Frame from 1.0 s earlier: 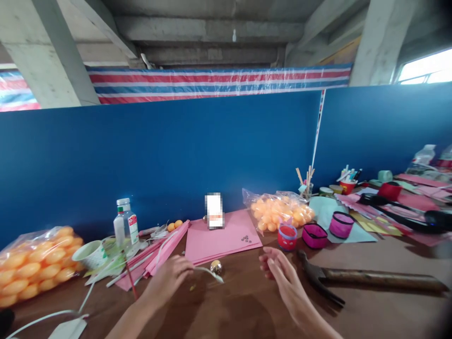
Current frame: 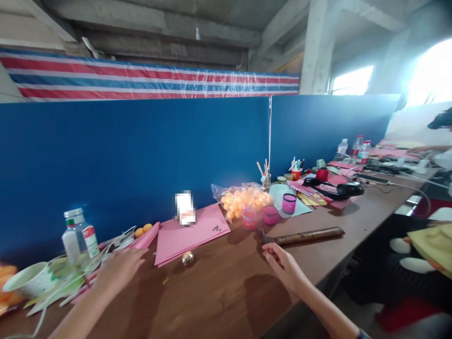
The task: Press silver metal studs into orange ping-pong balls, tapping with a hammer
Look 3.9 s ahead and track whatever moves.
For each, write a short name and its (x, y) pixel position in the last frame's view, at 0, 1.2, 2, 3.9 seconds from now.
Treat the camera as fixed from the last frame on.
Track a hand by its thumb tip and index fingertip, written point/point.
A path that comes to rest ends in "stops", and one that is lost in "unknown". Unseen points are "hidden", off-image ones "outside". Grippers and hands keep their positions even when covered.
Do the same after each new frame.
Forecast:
left hand: (144, 257)/(149, 255) (192, 268)/(192, 254) (193, 265)/(192, 252) (193, 269)/(193, 255)
right hand: (267, 254)/(263, 250) (222, 230)/(220, 231) (227, 230)/(223, 228) unknown

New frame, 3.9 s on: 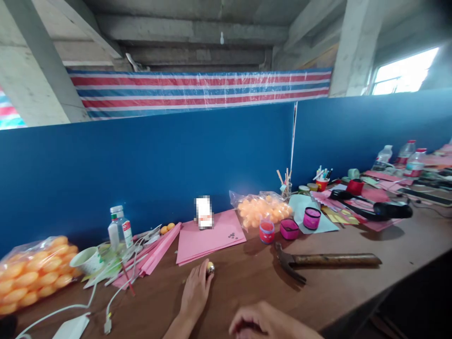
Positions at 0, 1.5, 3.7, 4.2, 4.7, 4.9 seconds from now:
studded orange ping-pong ball: (210, 267) (213, 251) stops
left hand: (210, 273)/(210, 259) (213, 255)/(212, 244) (209, 252)/(208, 245) stops

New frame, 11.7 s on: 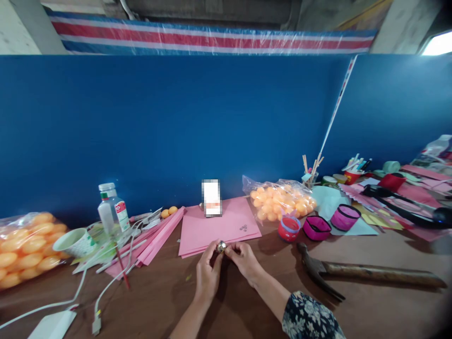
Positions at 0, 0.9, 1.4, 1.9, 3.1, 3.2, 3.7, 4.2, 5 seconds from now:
left hand: (222, 253)/(220, 241) (220, 250)/(217, 240) (217, 249)/(217, 240) (217, 249)/(217, 239) (214, 248)/(217, 239) (213, 248)/(216, 241) (219, 251)/(219, 244) stops
right hand: (226, 248)/(226, 255) (226, 248)/(226, 252) (224, 253)/(225, 243) (223, 256)/(225, 241) (226, 250)/(223, 238) stops

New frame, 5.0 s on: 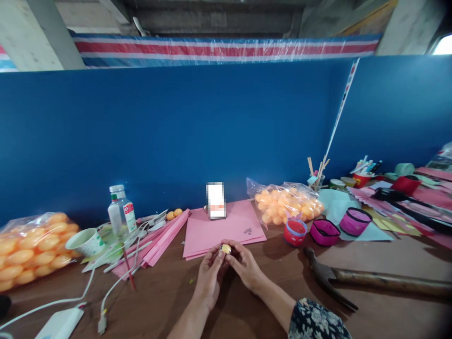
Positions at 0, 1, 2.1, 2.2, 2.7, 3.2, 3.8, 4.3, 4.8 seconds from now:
right hand: (228, 256)/(225, 241) (227, 256)/(225, 244) (226, 260)/(226, 242) (227, 260)/(225, 244) (227, 259)/(223, 245) (228, 263)/(224, 245) (227, 265)/(220, 248) (258, 228)/(253, 223) (250, 233)/(245, 226)

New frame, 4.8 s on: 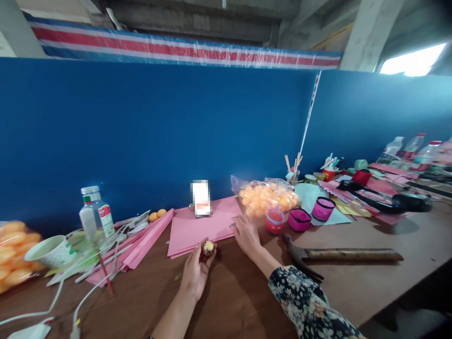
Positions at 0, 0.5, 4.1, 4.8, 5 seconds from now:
right hand: (234, 226)/(230, 220) (217, 253)/(214, 240) stops

